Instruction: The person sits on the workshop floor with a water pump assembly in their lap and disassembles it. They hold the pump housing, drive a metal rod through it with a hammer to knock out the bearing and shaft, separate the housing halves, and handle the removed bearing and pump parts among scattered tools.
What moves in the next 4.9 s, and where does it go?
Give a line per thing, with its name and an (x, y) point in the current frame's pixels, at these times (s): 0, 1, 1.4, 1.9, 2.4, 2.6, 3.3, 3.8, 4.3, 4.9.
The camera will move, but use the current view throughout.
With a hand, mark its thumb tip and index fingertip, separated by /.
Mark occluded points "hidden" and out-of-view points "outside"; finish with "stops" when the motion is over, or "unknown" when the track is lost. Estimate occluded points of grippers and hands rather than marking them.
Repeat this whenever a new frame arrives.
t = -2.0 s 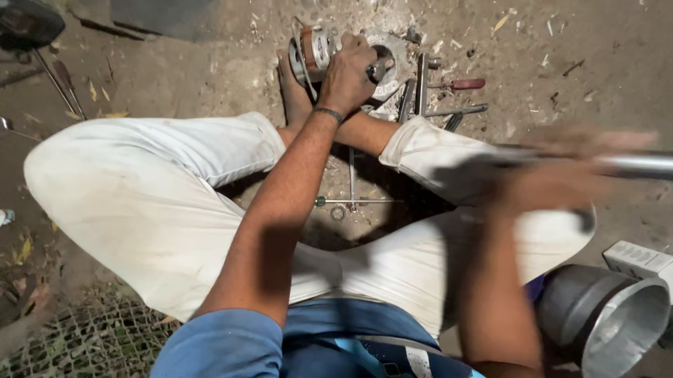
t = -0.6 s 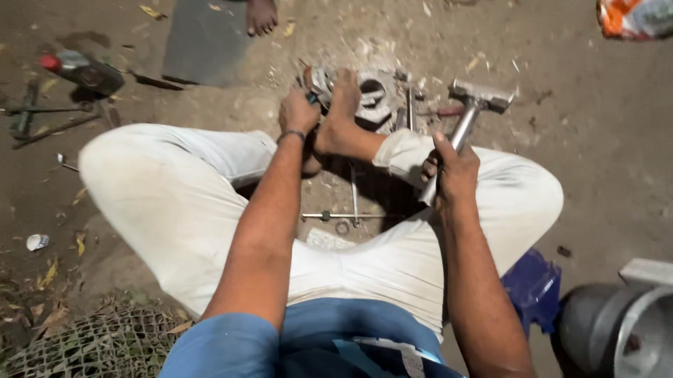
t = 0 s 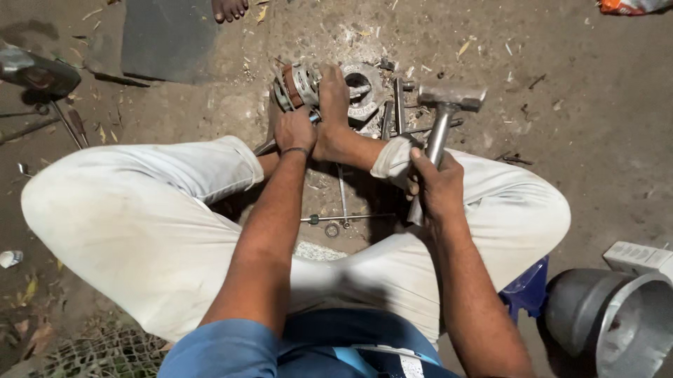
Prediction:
steel-handled hammer: (442, 126) (428, 150) (459, 142) (440, 131) (443, 135) (453, 131) (445, 136) (443, 124) (505, 136) (524, 181)
flat steel chisel: hidden hidden hidden hidden hidden (520, 206) (365, 116) (356, 109) (354, 101) (347, 109)
short dark metal punch: (313, 117) (274, 92) hidden hidden hidden hidden hidden hidden hidden hidden
left hand: (306, 117)/(309, 115) (311, 85)/(300, 82) (433, 167)/(435, 156) (315, 147)/(322, 142) (528, 272)/(543, 281) (505, 208)/(533, 207) (360, 114)/(373, 100) (352, 113)/(352, 106) (347, 108)/(347, 104) (346, 111)/(345, 108)
right hand: (416, 151)/(418, 161) (408, 157)/(406, 163) (414, 149)/(416, 156) (418, 146)/(419, 157) (424, 143)/(424, 156) (425, 143)/(426, 154) (422, 140)/(422, 150) (418, 141)/(421, 152) (507, 102)/(508, 115) (570, 109)/(547, 141)

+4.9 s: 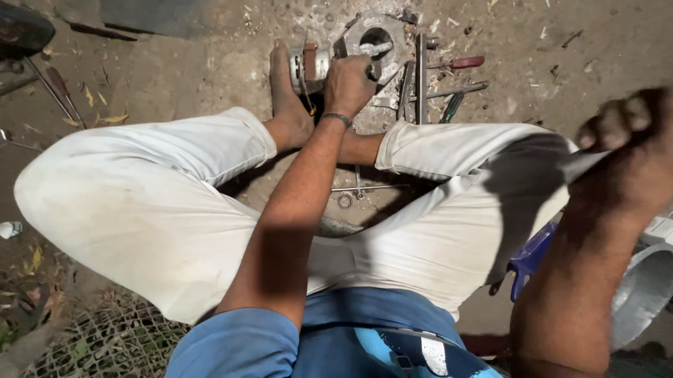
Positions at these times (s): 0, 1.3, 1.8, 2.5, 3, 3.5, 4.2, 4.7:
steel-handled hammer: (584, 164) (400, 113) (603, 145) (446, 114) (388, 153) (392, 113) stops
flat steel chisel: (372, 71) (372, 87) (380, 81) (374, 75) (366, 102) (359, 126) stops
flanged metal end cover: (296, 69) (296, 69) (296, 69) (296, 69) (296, 69) (296, 69) (298, 48) (306, 50)
left hand: (369, 73)/(369, 70) (365, 89)/(369, 86) (369, 84)/(373, 80) (386, 70)/(371, 76) (431, 98)/(442, 78) (601, 303)/(648, 301) (306, 61)/(284, 40) (296, 61)/(295, 44)
right hand: (657, 84)/(619, 119) (380, 132)/(386, 143) (610, 112)/(582, 125) (427, 110)/(426, 127) (388, 111)/(381, 118) (378, 111)/(374, 115) (363, 125)/(374, 125) (374, 113)/(389, 105)

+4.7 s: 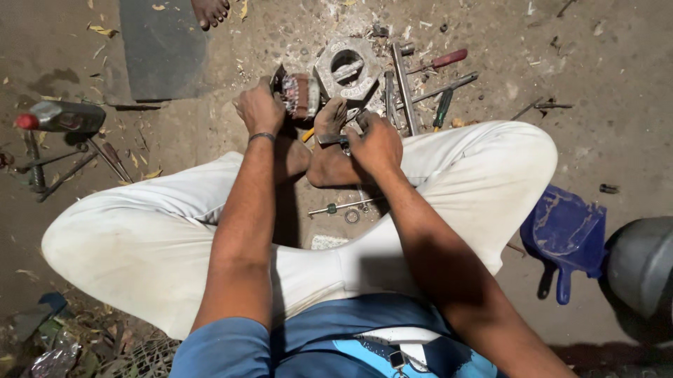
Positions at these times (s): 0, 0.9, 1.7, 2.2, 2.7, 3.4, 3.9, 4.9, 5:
steel-handled hammer: (366, 126) (358, 127) (359, 152) stops
flanged metal end cover: (278, 86) (268, 90) (352, 118) (483, 106) (653, 90) stops
copper-wound stator ring: (298, 96) (298, 96) (298, 96) (298, 100) (301, 104) (284, 91) (348, 83) (375, 90) (377, 87)
slotted pump housing with rotor: (312, 97) (312, 97) (312, 97) (314, 98) (315, 105) (300, 101) (359, 60) (391, 83) (395, 80)
left hand: (274, 97)/(271, 82) (248, 83)/(233, 70) (278, 102)/(269, 88) (287, 126)/(276, 82) (304, 133)/(288, 79) (301, 108)/(286, 76) (327, 56)/(349, 44) (352, 60)/(393, 63) (352, 57)/(393, 59)
right hand: (348, 129)/(362, 118) (341, 121)/(352, 120) (374, 110)/(372, 115) (437, 66)/(431, 66) (407, 86)/(404, 89) (377, 97)/(382, 101) (354, 109)/(409, 53) (371, 104)/(436, 47) (371, 103)/(437, 45)

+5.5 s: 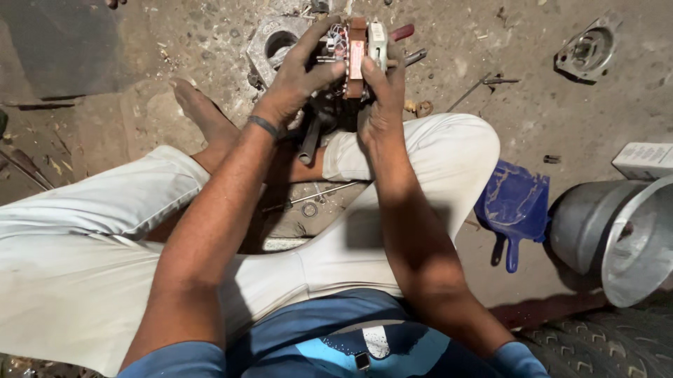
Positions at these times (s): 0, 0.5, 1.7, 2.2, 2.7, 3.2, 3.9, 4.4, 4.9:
copper-wound stator ring: (352, 58) (332, 69) (306, 157) (289, 154) (287, 104) (299, 95) (259, 87) (273, 110) (293, 125)
slotted pump housing with rotor: (376, 50) (358, 58) (350, 142) (301, 149) (299, 97) (330, 122) (288, 102) (299, 119) (295, 126)
left hand: (344, 69)/(333, 16) (325, 119)/(305, 26) (307, 210)/(258, 130) (308, 202)/(248, 107) (309, 169)/(217, 74) (317, 138)/(284, 60) (223, 77)/(274, 78) (253, 103)/(277, 93) (303, 160)/(271, 75)
right hand: (367, 64)/(382, 36) (358, 71)/(343, 42) (370, 147)/(316, 97) (293, 204)/(283, 123) (337, 104)/(292, 69) (357, 135)/(361, 125) (319, 129)/(320, 98) (285, 155)/(328, 73) (316, 127)/(309, 95)

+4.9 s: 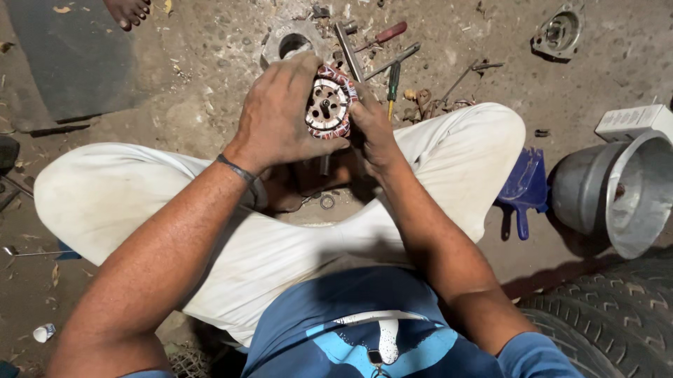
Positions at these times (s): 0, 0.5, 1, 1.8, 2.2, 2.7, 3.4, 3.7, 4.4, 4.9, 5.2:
steel-handled hammer: (325, 163) (325, 155) (362, 80) (360, 71) (367, 75) (391, 86) (384, 82) (360, 84) (395, 85) (366, 129) (339, 128)
copper-wound stator ring: (328, 103) (315, 70) (315, 41) (327, 45) (328, 49) (331, 46) (330, 60) (329, 59) (327, 28) (299, 8) (322, 24)
slotted pump housing with rotor: (327, 106) (313, 73) (312, 45) (326, 53) (325, 56) (326, 54) (327, 64) (334, 44) outside stops
left hand: (340, 135)/(312, 52) (330, 104)/(293, 25) (330, 76)/(287, 0) (336, 84)/(312, 4) (337, 89)/(311, 7) (337, 84)/(315, 4) (335, 95)/(317, 16) (335, 95)/(324, 17) (346, 61)/outside outside outside
right hand: (351, 100)/(337, 77) (312, 128)/(322, 117) (350, 75)/(350, 89) (350, 108)/(355, 98) (353, 111)/(358, 106) (369, 112)/(366, 102) (361, 120)/(360, 126) (345, 117)/(351, 117) (370, 114)/(368, 122) (354, 124)/(351, 118) (328, 147)/(329, 142)

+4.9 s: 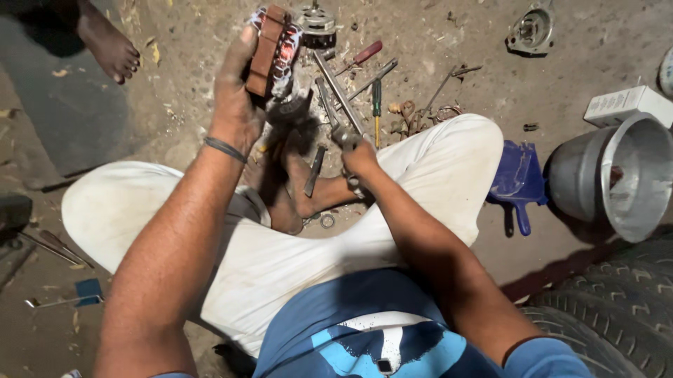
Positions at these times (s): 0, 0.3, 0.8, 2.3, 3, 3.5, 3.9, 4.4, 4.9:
steel-handled hammer: (350, 152) (325, 155) (311, 150) (311, 150) (311, 150) (311, 150) (311, 150) hidden hidden
copper-wound stator ring: (271, 53) (291, 66) (306, 96) hidden (395, 80) stops
slotted pump housing with rotor: (316, 28) (316, 28) (316, 28) (324, 37) (318, 100) (323, 115) (323, 116) (339, 117) (342, 120)
left hand: (246, 34)/(266, 24) (261, 47)/(294, 39) (319, 102)/(306, 59) (322, 146)/(306, 132) (318, 110)/(303, 74) (310, 108)/(312, 91) (304, 89)/(304, 87) (332, 112)/(323, 83) (334, 117)/(327, 87)
right hand: (342, 145)/(339, 139) (319, 169)/(320, 164) (367, 105)/(329, 91) (320, 27)/(324, 11) (335, 119)/(339, 100) (310, 154)/(344, 82) (310, 150)/(346, 81) (362, 129)/(349, 97) (374, 122)/(350, 106)

